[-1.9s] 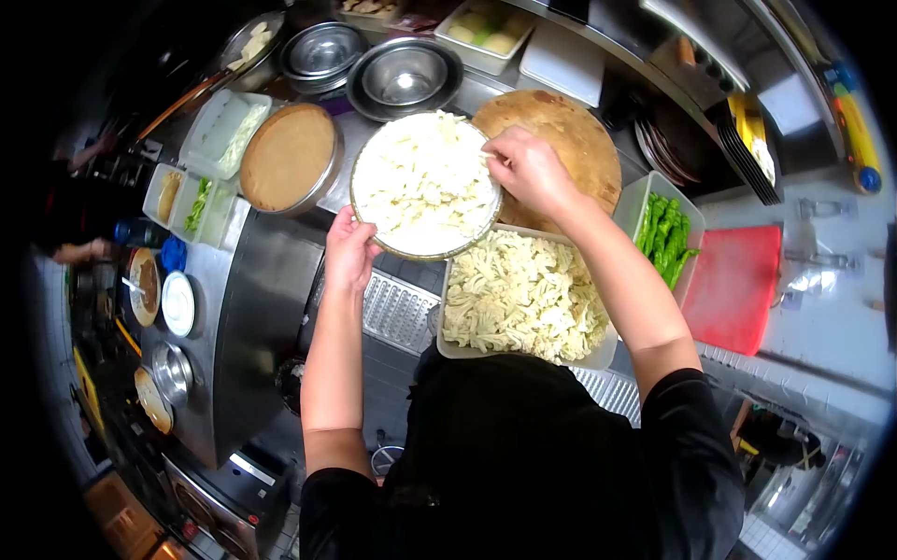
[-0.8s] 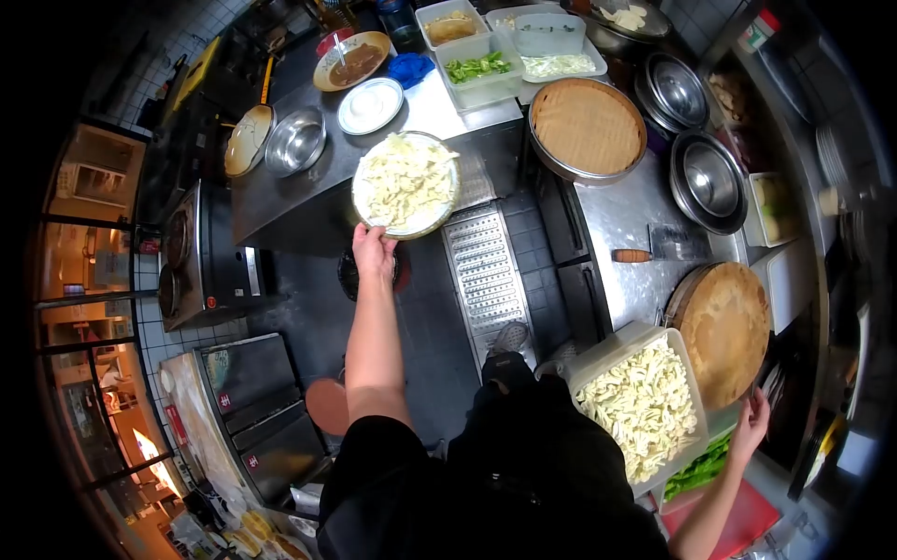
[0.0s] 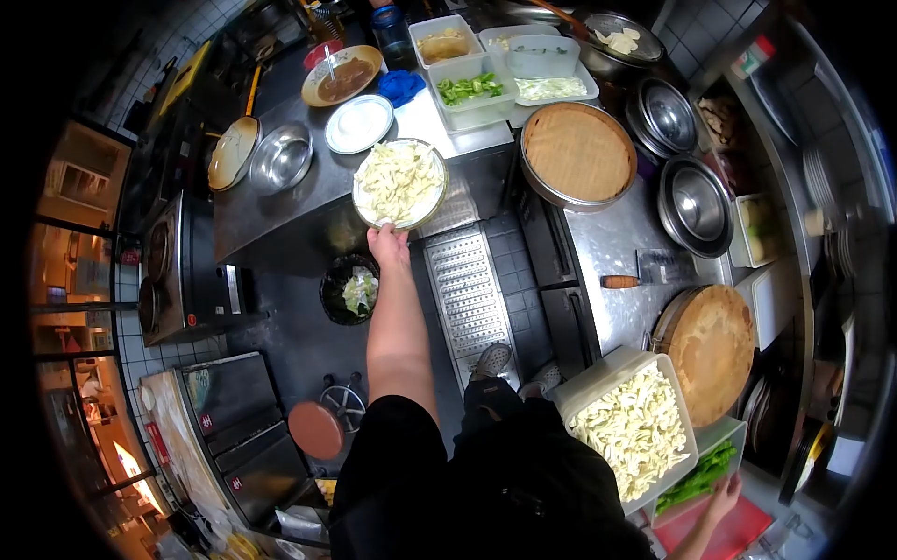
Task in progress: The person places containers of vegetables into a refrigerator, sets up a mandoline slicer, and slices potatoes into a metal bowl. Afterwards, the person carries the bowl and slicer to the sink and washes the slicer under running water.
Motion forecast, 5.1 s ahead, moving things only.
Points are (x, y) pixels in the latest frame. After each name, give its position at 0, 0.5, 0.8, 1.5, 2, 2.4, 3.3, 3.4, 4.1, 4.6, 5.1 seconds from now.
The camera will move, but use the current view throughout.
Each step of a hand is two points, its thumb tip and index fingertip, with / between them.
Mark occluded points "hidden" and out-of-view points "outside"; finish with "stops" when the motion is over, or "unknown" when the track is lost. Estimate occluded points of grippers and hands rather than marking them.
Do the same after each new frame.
plate of cauliflower: (399, 183) (383, 201) (391, 182) (468, 73) (474, 68) (475, 68) (483, 72) stops
plastic tub of cauliflower: (626, 428) (628, 429) (631, 431) (639, 426) (643, 423) (644, 423) (653, 436) (656, 441) (628, 418) (606, 383) (633, 431)
empty white plate with patterned rim: hidden hidden hidden hidden hidden hidden hidden hidden outside outside (654, 539)
left hand: (391, 223)/(381, 216) (372, 243)/(363, 236) (374, 223)/(366, 216) (451, 103)/(440, 98) (456, 91)/(445, 88) (455, 92)/(446, 88) (622, 339)/(620, 327) (619, 399)/(622, 388) (608, 384)/(615, 372) (605, 379)/(607, 371) (615, 393)/(617, 388)
right hand: (726, 478)/(734, 470) (640, 504)/(637, 499) (640, 501)/(633, 504) (637, 504)/(638, 498) (631, 509)/(635, 498) (636, 505)/(636, 498) (631, 500)/(631, 491) (633, 498)/(633, 489) (644, 494)/(642, 487) outside outside/(635, 550)

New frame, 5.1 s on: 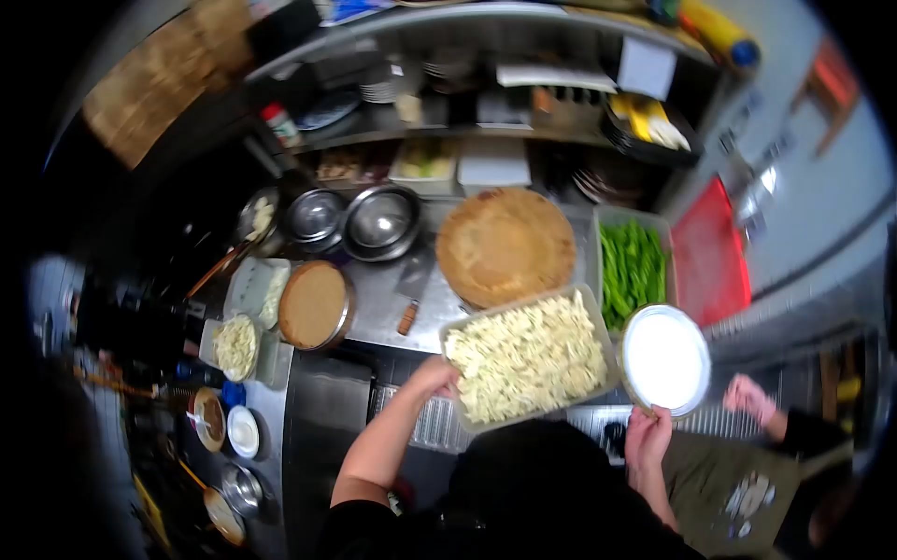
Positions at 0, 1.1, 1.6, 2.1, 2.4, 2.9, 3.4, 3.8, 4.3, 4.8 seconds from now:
plastic tub of cauliflower: (527, 358) (531, 359) (541, 360) (543, 368) (551, 406) (626, 432) (712, 449) (724, 446) (729, 429) (706, 424)
empty white plate with patterned rim: (664, 360) (508, 234) stops
grey refrigerator door: hidden hidden hidden hidden (850, 329) (850, 329) (850, 329) (850, 329) (850, 329) (798, 369)
left hand: (457, 377)/(464, 369) (463, 379)/(466, 364) (471, 386)/(470, 375) (467, 397)/(471, 381) (469, 416)/(478, 404) (572, 423)/(576, 410) (683, 440)/(680, 433) (693, 435)/(691, 425) (701, 436)/(694, 426) (690, 435)/(675, 430)
right hand: (656, 406)/(652, 393) (605, 375)/(604, 367) (606, 359)/(605, 357) (608, 359)/(603, 359) (615, 413)/(613, 413) (658, 454)/(653, 451) (724, 472)/(719, 473) (730, 472)/(726, 469) (755, 415)/(753, 407) (755, 376)/(755, 371)

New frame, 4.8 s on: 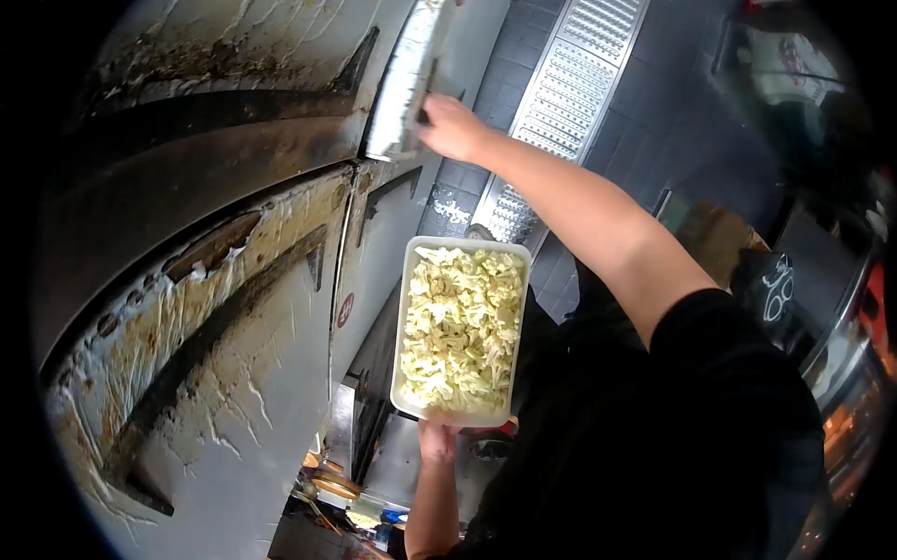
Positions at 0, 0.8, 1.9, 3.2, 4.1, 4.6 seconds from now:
plastic tub of cauliflower: (461, 330) (439, 240) (361, 197) stops
grey refrigerator door: (413, 63) (575, 115) (649, 118) (493, 50) (414, 26) (434, 53)
plastic tub of green peppers: (272, 417) (272, 417) (272, 417) (272, 417) (249, 461) (330, 500)
left hand: (446, 413)/(443, 390) (452, 279)/(449, 273) (383, 189)/(388, 195) (362, 504)/(363, 497) (294, 500)/(293, 488) (387, 529)/(379, 516)
right hand: (429, 128)/(423, 110) (624, 72)/(627, 67) (692, 91)/(693, 86) outside (504, 18)/(526, 1) (550, 24)/outside

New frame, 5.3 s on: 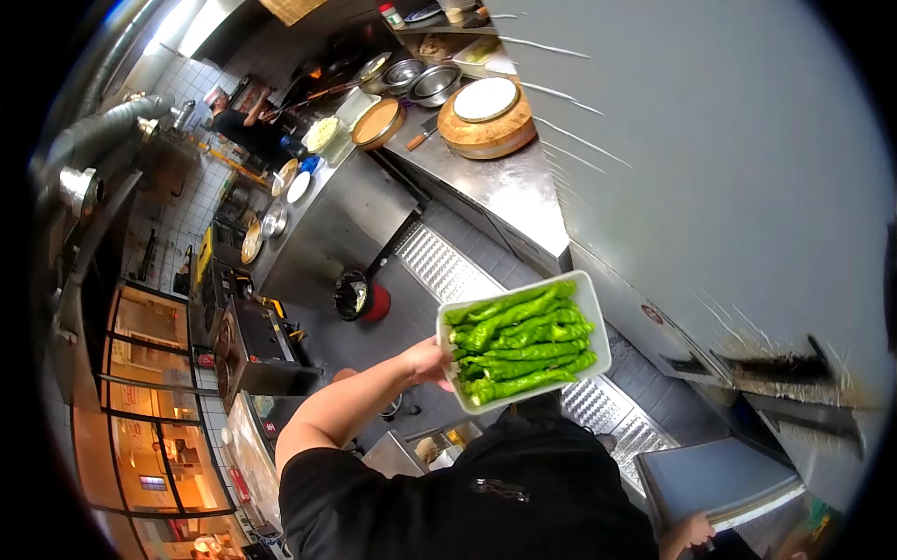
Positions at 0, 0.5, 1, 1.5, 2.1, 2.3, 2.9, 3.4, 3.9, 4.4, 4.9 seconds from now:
empty white plate with patterned rim: (485, 99) (485, 99) (485, 99) (485, 99) (485, 99) (485, 99) (485, 99) (485, 99) (485, 99) (485, 99) (440, 146)
grey refrigerator door: (715, 483) (745, 512) (723, 504) (696, 502) (741, 487) (778, 499) (696, 367) (845, 361) hidden hidden hidden
plastic tub of green peppers: (521, 340) (640, 437) (656, 448) (700, 422) (724, 399) (724, 399) hidden hidden hidden hidden hidden
round wooden chopping block: (486, 118) (486, 118) (486, 118) (486, 118) (486, 118) (486, 118) (486, 118) (486, 118) (486, 118) (392, 136) (435, 156)
left hand: (460, 361)/(474, 345) (565, 402)/(571, 392) (592, 430)/(592, 430) (672, 423)/(664, 425) (590, 441)/(588, 435) (534, 442)/(541, 433) (450, 374)/(451, 360) (334, 415)/(335, 414) (348, 359)/(350, 359) (313, 312)/(313, 315) (310, 204)/(309, 197)
right hand: (708, 510)/(707, 530) (691, 547)/(706, 559) (680, 542)/(705, 547) (698, 549)/(726, 543) (697, 543)/(728, 541) (696, 522)/(716, 532) (724, 368)/(705, 363) (482, 304)/(488, 316) (387, 156)/(407, 165) (388, 135)/(398, 141) (432, 144)/(440, 151)

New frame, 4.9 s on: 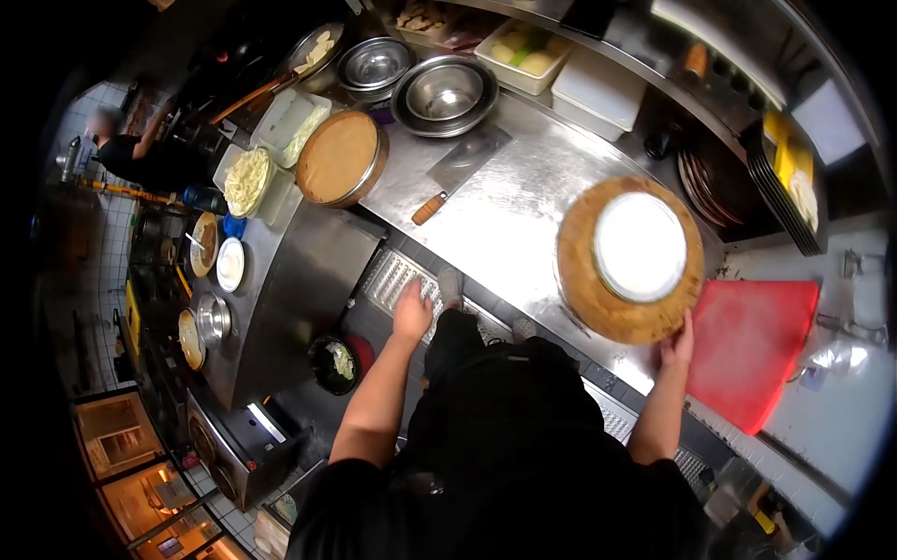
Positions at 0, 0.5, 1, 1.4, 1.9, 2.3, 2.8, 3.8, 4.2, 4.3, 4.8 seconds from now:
empty white plate with patterned rim: (639, 246) (653, 269) (652, 270) (671, 379) (650, 325) (566, 265) (548, 248) (667, 321) (661, 306) stops
cleaver with wooden handle: (461, 168) (463, 166) (556, 182) (658, 247) (638, 246) stops
small steel bowl: (444, 92) (444, 92) (444, 92) (444, 92) (448, 96) (437, 101) (371, 54) stops
large steel bowl: (444, 97) (444, 97) (444, 97) (444, 97) (444, 97) (444, 97) (444, 97) (451, 142) (472, 172) (485, 181) (518, 213)
left hand: (426, 298)/(418, 279) (440, 219)/(448, 191) (489, 231)/(518, 204) (597, 264)/(619, 246) (431, 103)/(407, 103) (410, 104)/(406, 99) (360, 69)/(351, 71) (417, 165)/(423, 165) (426, 191)/(433, 194) (432, 193)/(442, 197) (418, 127)/(404, 110)
right hand: (687, 311)/(679, 305) (644, 356)/(648, 361) (652, 313)/(650, 322) (681, 416)/(686, 419) (671, 374)/(685, 365) (592, 288)/(606, 282) (559, 266)/(576, 262) (654, 352)/(651, 355) (650, 311)/(668, 313) (602, 272)/(620, 274) (535, 251)/(539, 251)

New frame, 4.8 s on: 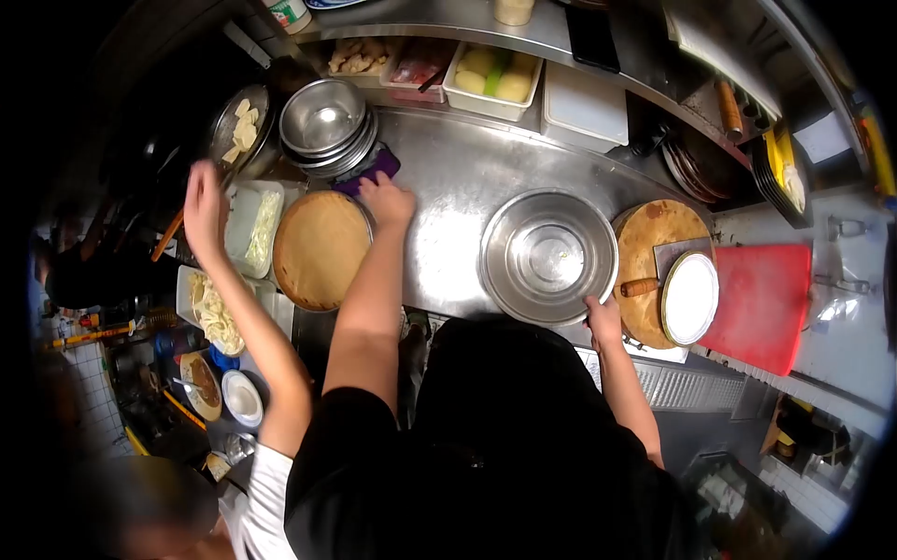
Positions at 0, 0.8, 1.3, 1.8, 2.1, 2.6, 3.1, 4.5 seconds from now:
large steel bowl: (548, 258) (539, 242) (534, 244) (542, 241) (547, 220) (587, 190) (594, 199) (470, 168)
purple cloth: (370, 172) (489, 160) (551, 227) (566, 265) (515, 217) (449, 183) (429, 181) (337, 202)
left hand: (403, 189)/(379, 173) (463, 159)/(459, 164) (552, 253)/(549, 216) (547, 291)/(549, 283) (507, 246)/(501, 240) (558, 251)/(580, 221) (442, 226)/(437, 203) (347, 237)/(326, 219)
right hand: (587, 296)/(585, 292) (574, 286)/(574, 282) (567, 288)/(569, 282) (576, 286)/(577, 270) (598, 266)/(613, 230) (631, 247)/(646, 218) (628, 247)/(629, 232) (545, 357)/(542, 347)

